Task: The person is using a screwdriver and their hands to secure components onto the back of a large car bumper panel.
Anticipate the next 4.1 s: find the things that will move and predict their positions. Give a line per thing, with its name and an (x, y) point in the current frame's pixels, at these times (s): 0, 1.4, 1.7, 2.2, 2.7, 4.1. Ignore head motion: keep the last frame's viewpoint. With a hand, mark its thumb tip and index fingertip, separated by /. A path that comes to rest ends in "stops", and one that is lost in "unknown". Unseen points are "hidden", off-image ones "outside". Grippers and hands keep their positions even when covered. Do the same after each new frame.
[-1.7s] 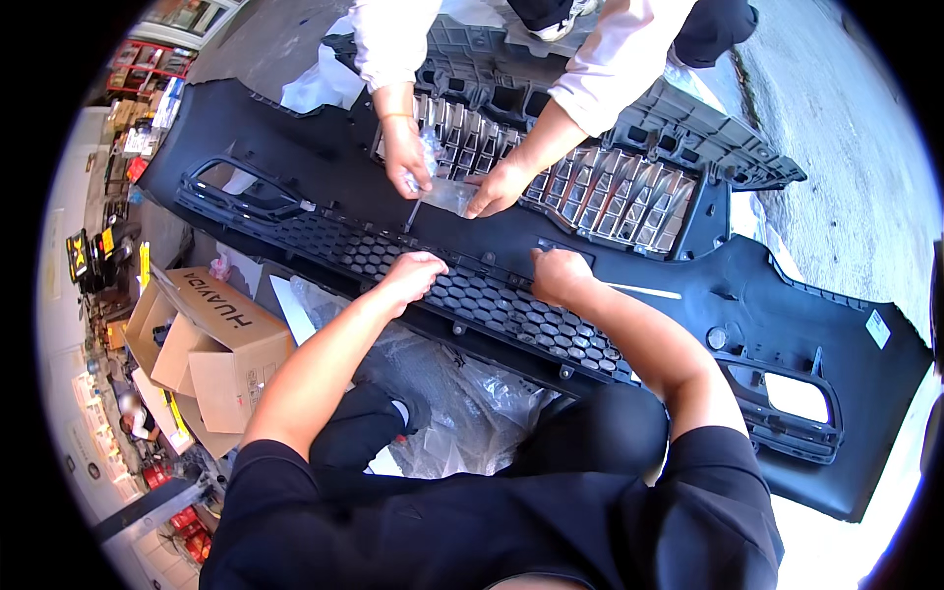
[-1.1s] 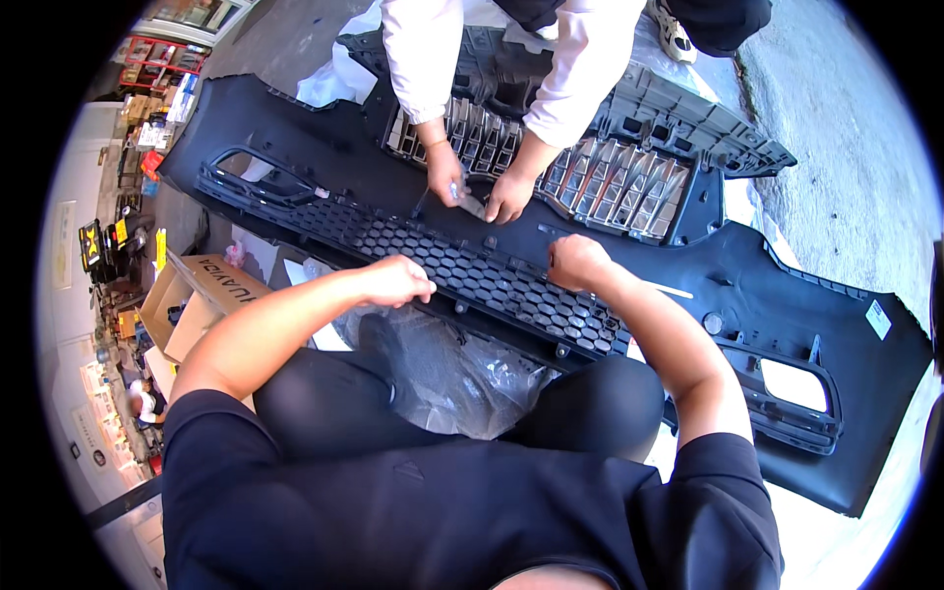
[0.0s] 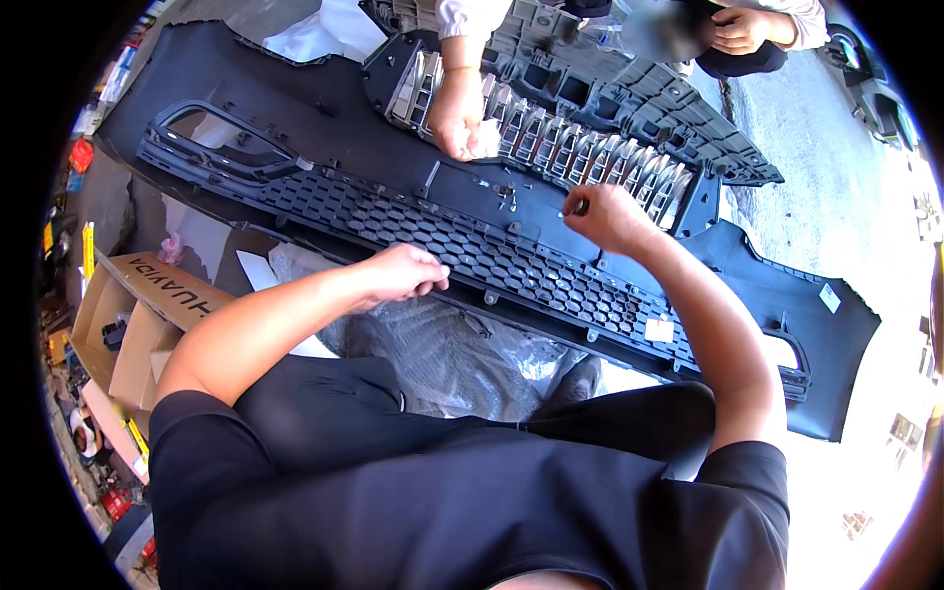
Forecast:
red-handled screwdriver: (580, 208) (427, 163) (362, 164) (385, 165) (405, 165) (398, 272)
small metal screw: hidden hidden (352, 214) (360, 211) (355, 198) (377, 283)
left hand: (445, 272)/(443, 290) (320, 171)/(330, 175) (347, 201)/(357, 203) (347, 206)/(356, 206) (343, 200)/(353, 197) (378, 284)/(374, 278)
right hand: (572, 220)/(571, 214) (448, 84)/(451, 98) (412, 62)/(413, 74) (453, 69)/(451, 91) (493, 93)/(476, 107) (382, 291)/(383, 283)

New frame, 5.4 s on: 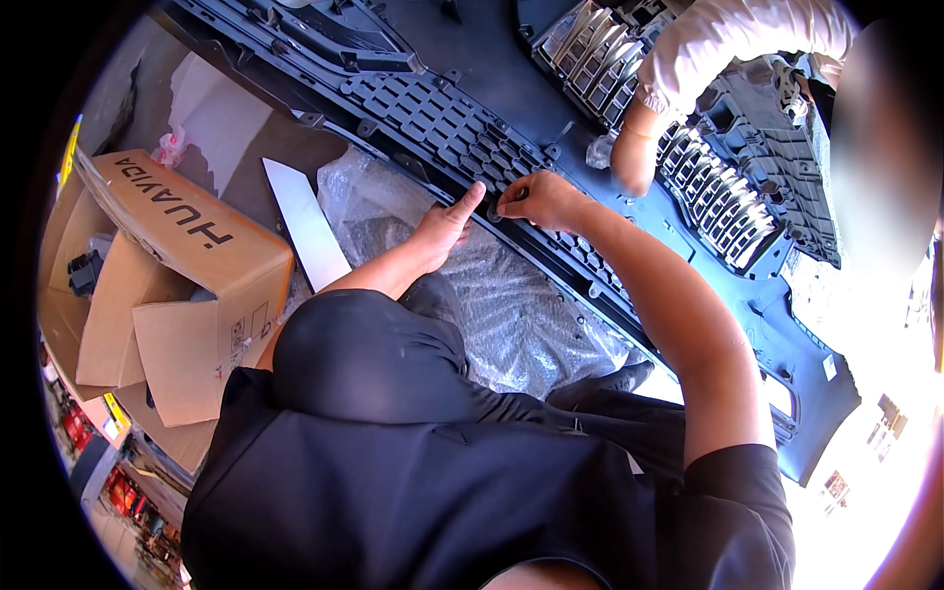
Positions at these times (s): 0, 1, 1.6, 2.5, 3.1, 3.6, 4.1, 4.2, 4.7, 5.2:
red-handled screwdriver: (522, 193) hidden (582, 256) (544, 200) (534, 212) (535, 208) (555, 208) (555, 212) (549, 208) (530, 217)
small metal screw: (496, 215) hidden (495, 215) (487, 212) (479, 215) stops
left hand: (479, 186)/(467, 212) (481, 189)/(474, 214) (488, 191)/(484, 205) (487, 187)/(484, 204) (489, 188)/(490, 191) (492, 186)/(490, 186) (502, 204)/(500, 198) (503, 204)/(501, 199) (492, 203)/(492, 199) (492, 204)/(489, 194)
right hand: (501, 216)/(503, 213) (494, 214)/(502, 214) (528, 190)/(532, 191) (570, 154)/(574, 144) (558, 227)/(556, 190) (553, 222)/(579, 210) (593, 241)/(581, 208) (594, 243)/(581, 210) (571, 227)/(579, 200) (568, 243)/(549, 217)

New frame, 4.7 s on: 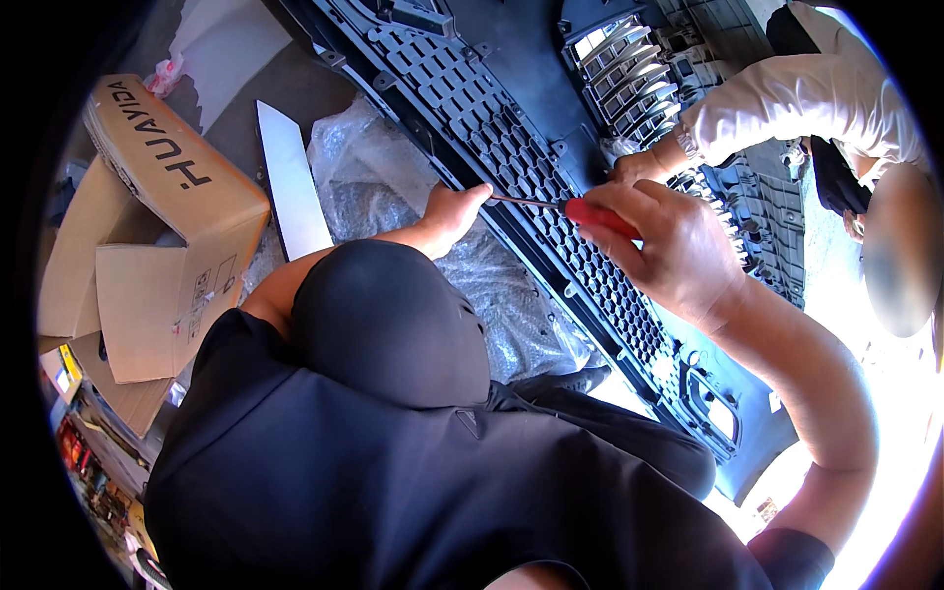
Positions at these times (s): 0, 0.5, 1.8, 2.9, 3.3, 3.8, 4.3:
red-handled screwdriver: (569, 208) (549, 213) (559, 203) (566, 206) (570, 208) (575, 210) (572, 196)
right hand: (588, 231)/(599, 207) (581, 246)/(568, 217) (573, 213)/(587, 216) (589, 223)/(592, 214) (601, 229)/(606, 205) (596, 231)/(615, 209) (584, 184)/(595, 193)

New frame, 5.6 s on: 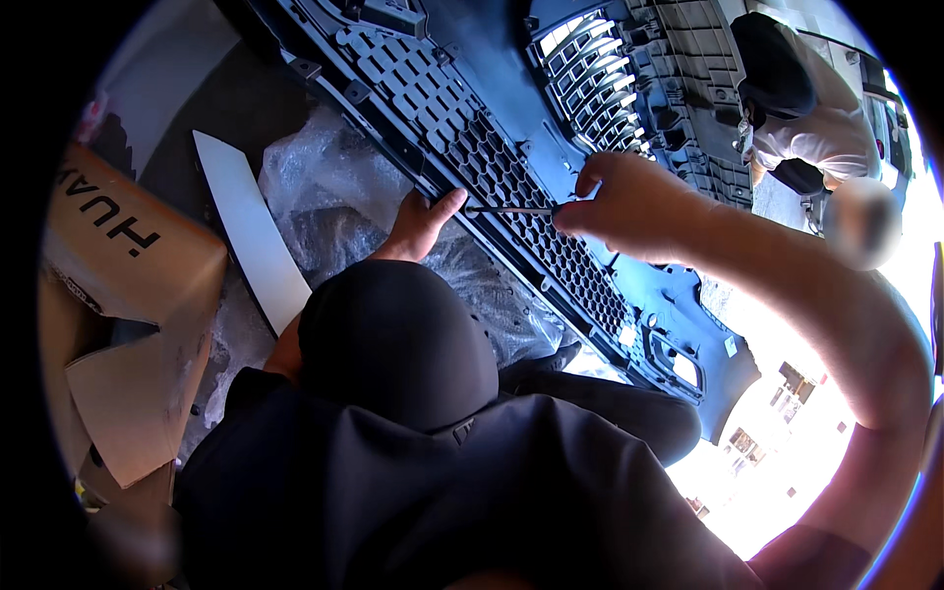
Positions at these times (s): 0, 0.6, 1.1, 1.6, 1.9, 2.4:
right hand: (569, 228)/(596, 234) (578, 232)/(585, 237) (570, 216)/(572, 223) (578, 218)/(571, 232) (585, 239)/(573, 224) (572, 220)/(564, 214)

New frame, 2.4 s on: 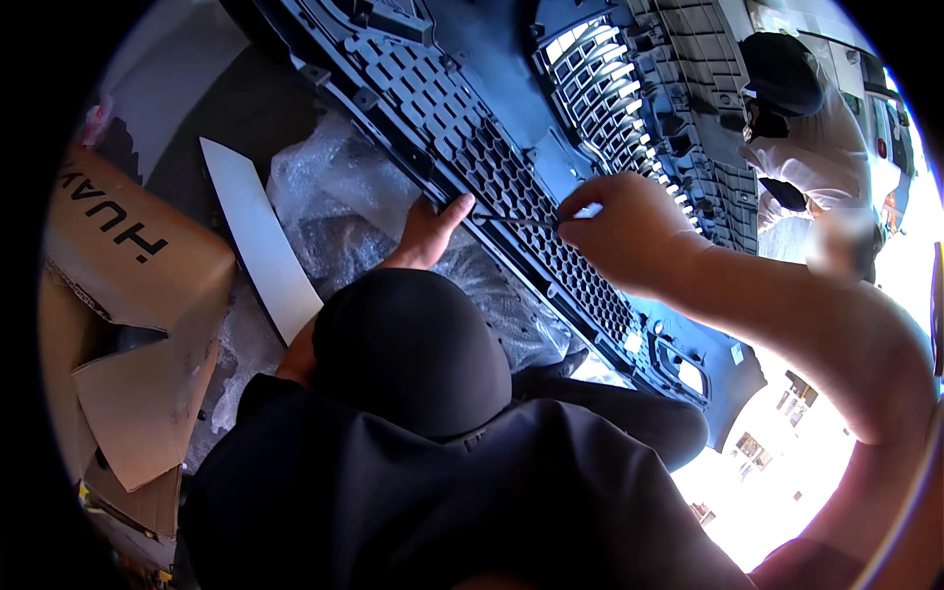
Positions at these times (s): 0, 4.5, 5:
right hand: (581, 221)/(572, 215) (603, 240)/(590, 220) (595, 266)/(594, 256)

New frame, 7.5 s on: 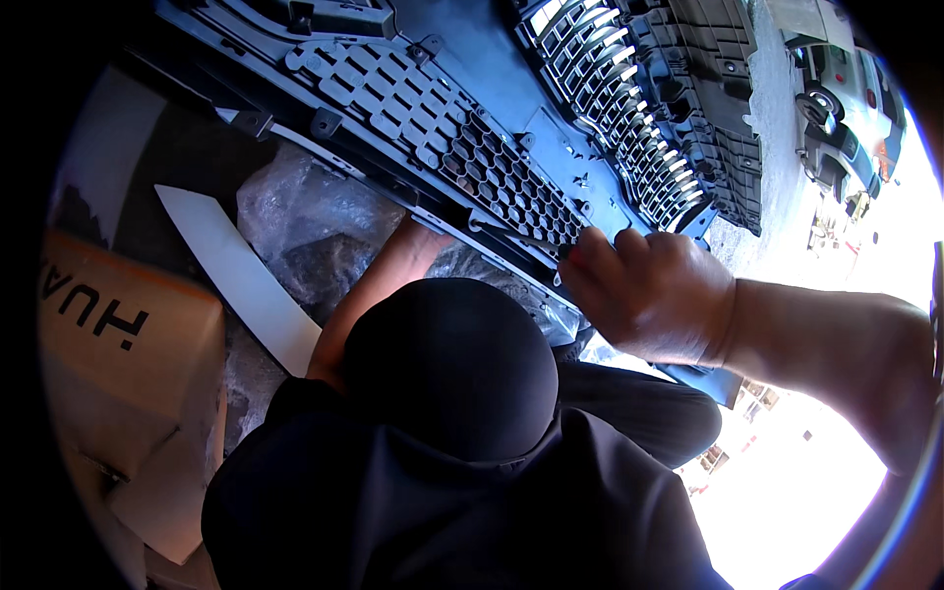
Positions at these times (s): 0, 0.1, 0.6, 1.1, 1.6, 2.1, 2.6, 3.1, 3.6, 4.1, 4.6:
red-handled screwdriver: (563, 252) (560, 254) (565, 246) (549, 235) (559, 249) (562, 249) (562, 249) (560, 259) (552, 240) (557, 249) (557, 249)
right hand: (607, 277)/(602, 259) (597, 282)/(594, 262) (584, 254)/(579, 244) (593, 258)/(585, 245) (595, 278)/(594, 278) (587, 269)/(591, 243) (611, 278)/(606, 259) (589, 256)/(575, 259) (601, 270)/(589, 258) (606, 273)/(593, 253) (588, 254)/(571, 252)

